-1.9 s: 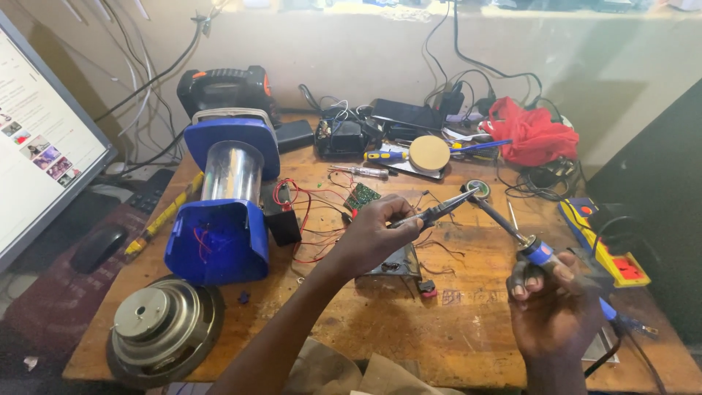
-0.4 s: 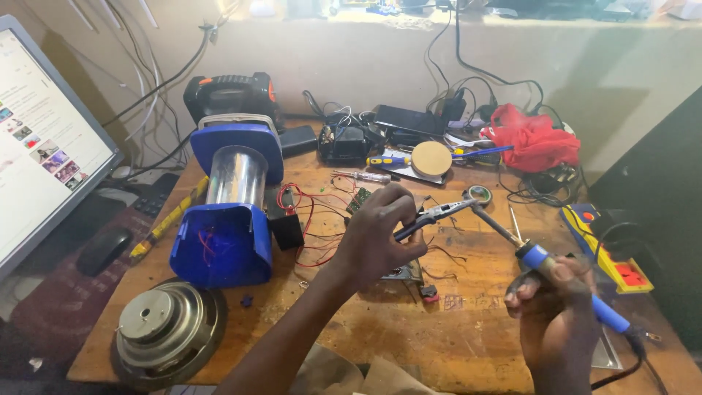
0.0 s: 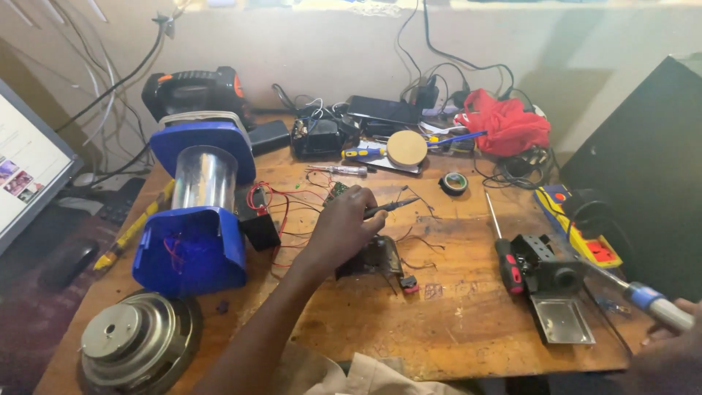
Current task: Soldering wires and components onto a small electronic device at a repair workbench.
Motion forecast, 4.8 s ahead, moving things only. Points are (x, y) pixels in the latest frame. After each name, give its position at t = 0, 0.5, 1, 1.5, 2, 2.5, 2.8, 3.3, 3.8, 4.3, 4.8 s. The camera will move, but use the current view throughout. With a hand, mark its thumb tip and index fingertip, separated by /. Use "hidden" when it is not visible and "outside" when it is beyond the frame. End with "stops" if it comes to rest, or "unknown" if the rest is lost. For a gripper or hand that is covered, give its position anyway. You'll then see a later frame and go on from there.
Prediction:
needle-nose pliers: (383, 208) (390, 215) (356, 230) stops
blue soldering iron: (656, 305) (629, 322) (579, 296) (575, 309) stops
black plastic cover panel: (371, 259) (371, 259) (371, 259) (373, 264) (369, 236) (372, 221) (377, 222) (380, 229) (384, 230) (383, 230) (381, 225)
red and black rocker switch: (409, 284) (409, 284) (409, 284) (409, 284) (411, 267) (393, 241) (394, 240) (391, 242) (389, 246) hidden hidden
left hand: (383, 213)/(372, 215) (385, 215)/(375, 215) (369, 256)/(365, 230) (368, 295)/(365, 247) (358, 264)/(366, 217) (379, 252)/(362, 211) (375, 244)/(368, 220) (372, 244)/(375, 231) (374, 247)/(378, 233) stops
right hand: (673, 300)/(663, 306) (664, 314)/(661, 321) (577, 298)/(576, 303) (439, 283)/(441, 274) (407, 278)/(414, 259) (386, 253)/(398, 234) (389, 253)/(402, 234) (386, 254)/(401, 246) (387, 257)/(390, 256) (383, 257)/(386, 257) (383, 250)/(389, 248)

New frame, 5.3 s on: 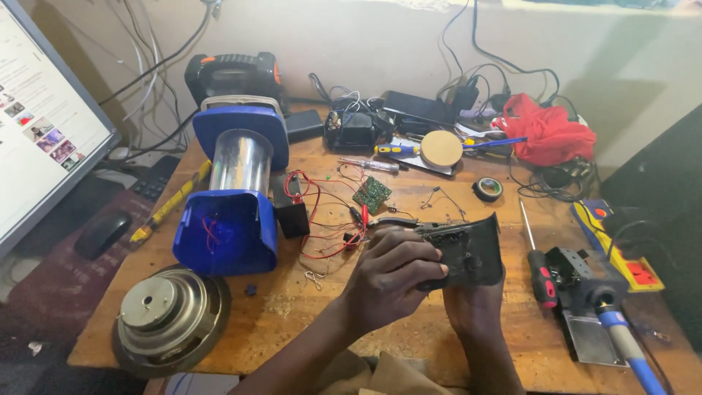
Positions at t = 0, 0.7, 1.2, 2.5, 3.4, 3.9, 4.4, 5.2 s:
blue soldering iron: (618, 329) (618, 329) (618, 329) (618, 329) (618, 329) (618, 329) (640, 329) outside
black plastic cover panel: (458, 255) (458, 271) (451, 267) (396, 269) (393, 234) (416, 220) (424, 218) (421, 225)
red and black rocker switch: hidden hidden hidden (471, 226) (458, 264) stops
left hand: (440, 269)/(442, 274) (433, 283)/(439, 292) (432, 278)/(427, 289) (371, 276)/(380, 274) (376, 230)/(374, 235) (400, 221)/(398, 222) (407, 224)/(405, 217) (408, 225)/(408, 223)
right hand: (449, 252)/(452, 236) (447, 250)/(449, 248) (455, 263)/(453, 265) (478, 236)/(477, 220) (463, 262)/(469, 253) (556, 313)/(563, 316) (653, 328)/(649, 320) outside/(700, 359)

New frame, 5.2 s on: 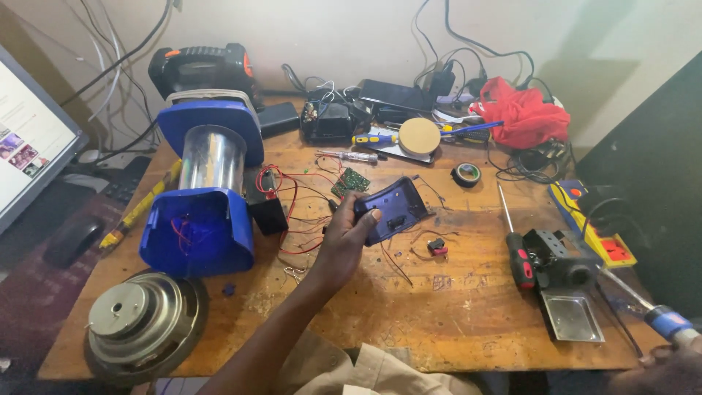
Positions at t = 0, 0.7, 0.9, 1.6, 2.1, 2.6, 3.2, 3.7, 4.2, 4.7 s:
blue soldering iron: (673, 327) (444, 284) (436, 282) (431, 288) (437, 289) (431, 282) (441, 285) (432, 280) (428, 274) (436, 284)
black plastic cover panel: (392, 211) (386, 227) (385, 229) (390, 232) (392, 231) (389, 232) stops
left hand: (378, 212)/(378, 210) (379, 227)/(389, 219) (380, 227)/(389, 219) (382, 233)/(388, 222) (382, 232)/(387, 225) (381, 231)/(387, 224) (375, 230)/(382, 225) (375, 231)/(383, 226) (376, 231)/(379, 234) (373, 230)/(383, 221)
right hand: (685, 324)/(664, 325) (444, 283)/(451, 285) (435, 282)/(442, 285) (429, 286)/(436, 295) (435, 284)/(440, 294) (434, 276)/(439, 288) (445, 279)/(453, 294) (431, 275)/(435, 288) (429, 271)/(436, 285) (439, 278)/(447, 295)

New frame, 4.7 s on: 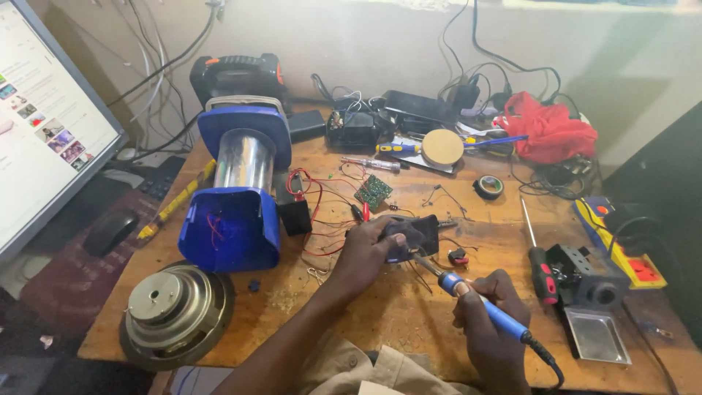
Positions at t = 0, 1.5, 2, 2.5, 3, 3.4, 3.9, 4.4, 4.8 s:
blue soldering iron: (463, 291) (467, 285) (472, 286) (472, 283) (544, 303) outside (679, 352) outside outside
right hand: (465, 286)/(473, 303) (471, 278)/(475, 295) (471, 280)/(482, 301) (475, 277)/(480, 297) (552, 299)/(561, 313) (687, 357)/(687, 378) (693, 352)/(685, 362) outside outside

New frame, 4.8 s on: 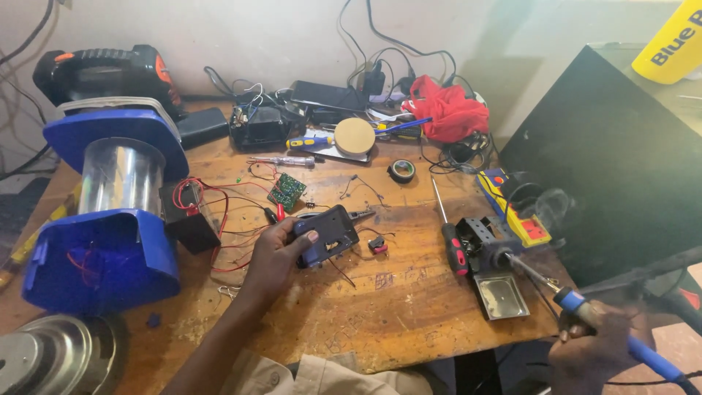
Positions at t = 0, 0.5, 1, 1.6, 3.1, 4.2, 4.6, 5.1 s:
blue soldering iron: (582, 309) (538, 283) (513, 280) (506, 283) stops
black plastic cover panel: (325, 235) (323, 232) (317, 229) (305, 225) (316, 227) (328, 225) (334, 238) (330, 239)
red and black rocker switch: (378, 246) (378, 246) (378, 246) (374, 247) (337, 231) (350, 236) hidden hidden
left hand: (316, 234)/(320, 227) (312, 232)/(315, 217) (304, 228)/(310, 216) (291, 227)/(296, 220) (313, 247)/(313, 231) (313, 248)/(308, 243) (314, 255)/(312, 260) (307, 263)/(307, 264)
right hand: (605, 306)/(596, 318) (547, 282)/(553, 285) (496, 275)/(484, 287) (358, 255)/(367, 248) (325, 247)/(335, 251) (336, 237)/(341, 226) (337, 240)/(337, 240) (330, 245)/(337, 246)

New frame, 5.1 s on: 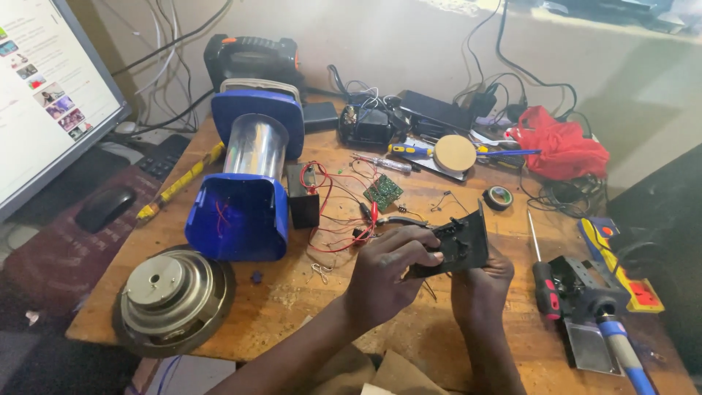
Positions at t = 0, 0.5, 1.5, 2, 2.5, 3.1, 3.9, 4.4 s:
black plastic cover panel: (450, 245) (488, 259) (444, 210) (453, 229) (447, 230) (432, 213) (429, 221) (436, 223)
red and black rocker switch: hidden hidden (451, 237) (455, 251) (448, 249) (435, 237) (427, 226) (429, 228)
left hand: (428, 261)/(432, 262) (456, 261)/(466, 273) (440, 232)/(430, 198) (443, 256)/(439, 215) (439, 253)/(431, 221) (424, 232)/(418, 206) (430, 236)/(423, 221) (432, 238)/(426, 231)
right hand: (442, 250)/(450, 253) (474, 252)/(467, 240) (469, 236)/(492, 200) (472, 248)/(502, 216) (459, 249)/(490, 227) (462, 236)/(478, 208) (439, 242)/(451, 218) (442, 244)/(455, 223)

